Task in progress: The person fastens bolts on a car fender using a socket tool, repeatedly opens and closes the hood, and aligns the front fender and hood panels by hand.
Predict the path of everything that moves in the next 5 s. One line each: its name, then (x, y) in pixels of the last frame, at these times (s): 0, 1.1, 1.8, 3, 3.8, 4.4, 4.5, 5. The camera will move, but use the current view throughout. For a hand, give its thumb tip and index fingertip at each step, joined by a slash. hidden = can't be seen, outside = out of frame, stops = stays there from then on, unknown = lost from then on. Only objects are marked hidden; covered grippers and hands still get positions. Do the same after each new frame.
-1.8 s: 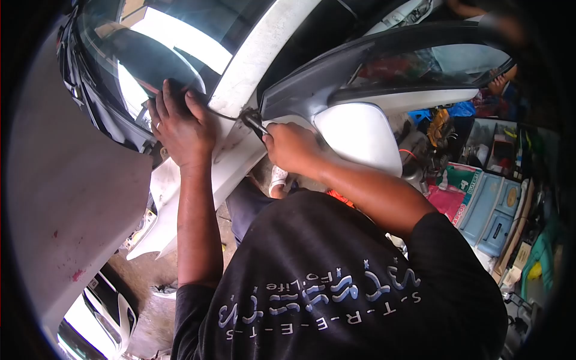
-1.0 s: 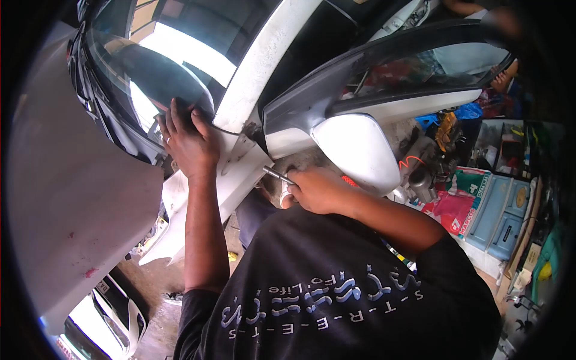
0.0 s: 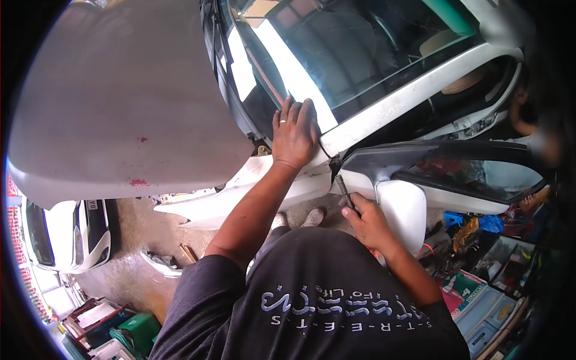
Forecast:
metal socket tool: (347, 195) (259, 128) (259, 126) (262, 126) (262, 126) (260, 127) stops
left hand: (311, 122)/(307, 100) (251, 152)/(249, 146) (251, 155)/(250, 149) (264, 151)/(254, 146) (263, 152)/(256, 145) (226, 173)/(220, 170) (232, 170)/(227, 168) (231, 152)/(222, 155)
right hand: (345, 209)/(345, 205) (274, 132)/(271, 125) stops

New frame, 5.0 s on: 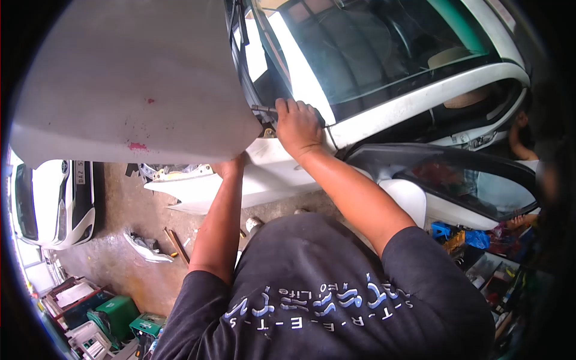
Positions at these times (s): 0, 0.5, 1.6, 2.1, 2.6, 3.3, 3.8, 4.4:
metal socket tool: (268, 110) (267, 107) (318, 244) (345, 241) (340, 227) (331, 202) (319, 202) (341, 236)
left hand: (237, 132)/(225, 135) (236, 127)/(220, 134) (225, 238)/(225, 231) (320, 119)/(315, 103) (320, 95)/(308, 85) (320, 95)/(306, 85) (323, 95)/(305, 85) (319, 91)/(304, 81)
right hand: (283, 114)/(281, 106) (282, 111)/(279, 104) (312, 244)/(316, 243) (341, 243)/(340, 238) (352, 233)/(352, 226) (329, 206)/(326, 202) (315, 206)/(317, 206) (339, 240)/(340, 242)

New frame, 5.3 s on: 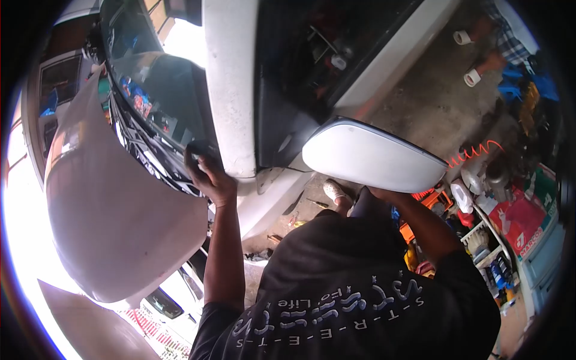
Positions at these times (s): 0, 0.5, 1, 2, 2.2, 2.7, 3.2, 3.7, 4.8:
metal socket tool: (367, 190) (372, 178) (323, 199) (187, 187) (184, 187) (186, 188) (185, 189) (185, 189) (274, 220)
left hand: (201, 154)/(194, 145) (207, 162)/(182, 155) (227, 207)/(201, 203) (245, 209)/(208, 196) (245, 201)/(214, 187) (242, 202)/(212, 193) (244, 202)/(209, 189) (245, 206)/(203, 187) (249, 206)/(213, 193)
right hand: (361, 181)/(361, 174) (365, 180)/(374, 179) (322, 208)/(328, 201) (201, 191)/(186, 179) (199, 192)/(182, 179) (199, 192)/(183, 179) (198, 192)/(183, 182) (199, 193)/(184, 182) (290, 224)/(281, 218)

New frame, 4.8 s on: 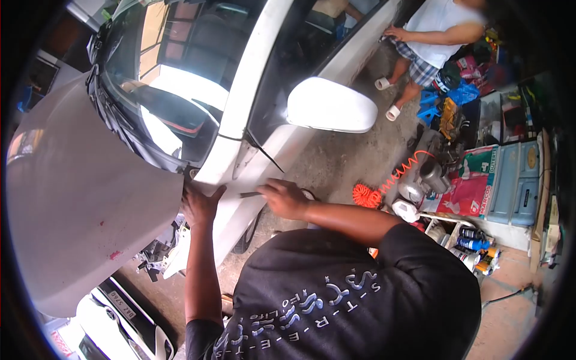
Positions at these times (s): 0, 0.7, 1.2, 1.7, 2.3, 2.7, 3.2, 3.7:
metal socket tool: (252, 193) (332, 196) (281, 231) (198, 292) (136, 293) (98, 272) hidden hidden
white car hood: (81, 198) (81, 198) (81, 198) (81, 198) (81, 198) (81, 198) (37, 139) (47, 109)
left hand: (224, 188)/(189, 174) (241, 258)/(221, 251) (251, 323)/(241, 322) (195, 345)/(189, 342) (141, 333)/(138, 330) (113, 299)/(111, 292) (74, 250)/(72, 243) (43, 186)/(43, 180)
right hand: (267, 197)/(259, 189) (338, 199)/(339, 195) (286, 232)/(287, 225) (199, 300)/(206, 289) (135, 298)/(142, 296) (95, 272)/(97, 269) unknown

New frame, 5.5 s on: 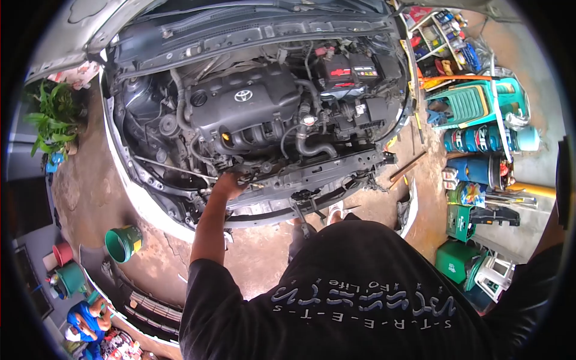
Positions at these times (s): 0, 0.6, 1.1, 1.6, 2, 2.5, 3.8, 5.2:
metal socket tool: hidden hidden hidden (438, 215) (385, 196) (379, 186) (417, 127) hidden
white car hood: hidden hidden hidden (377, 118) (343, 105) (332, 98) (371, 67) (280, 107)

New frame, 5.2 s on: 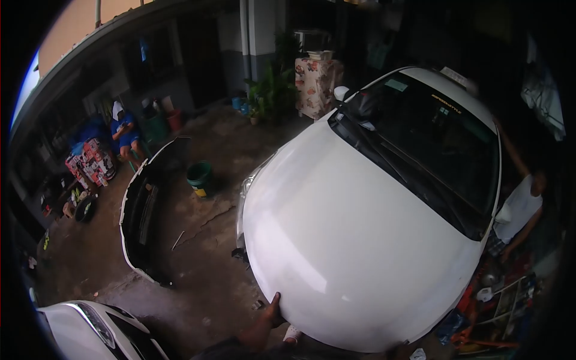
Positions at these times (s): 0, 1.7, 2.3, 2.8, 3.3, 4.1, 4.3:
white car hood: (356, 238) hidden hidden (425, 126) (419, 107) (425, 112) (417, 106)
thin metal hood prop rod: hidden (307, 206) (301, 185) (298, 176) (295, 109) (295, 104) (288, 108)

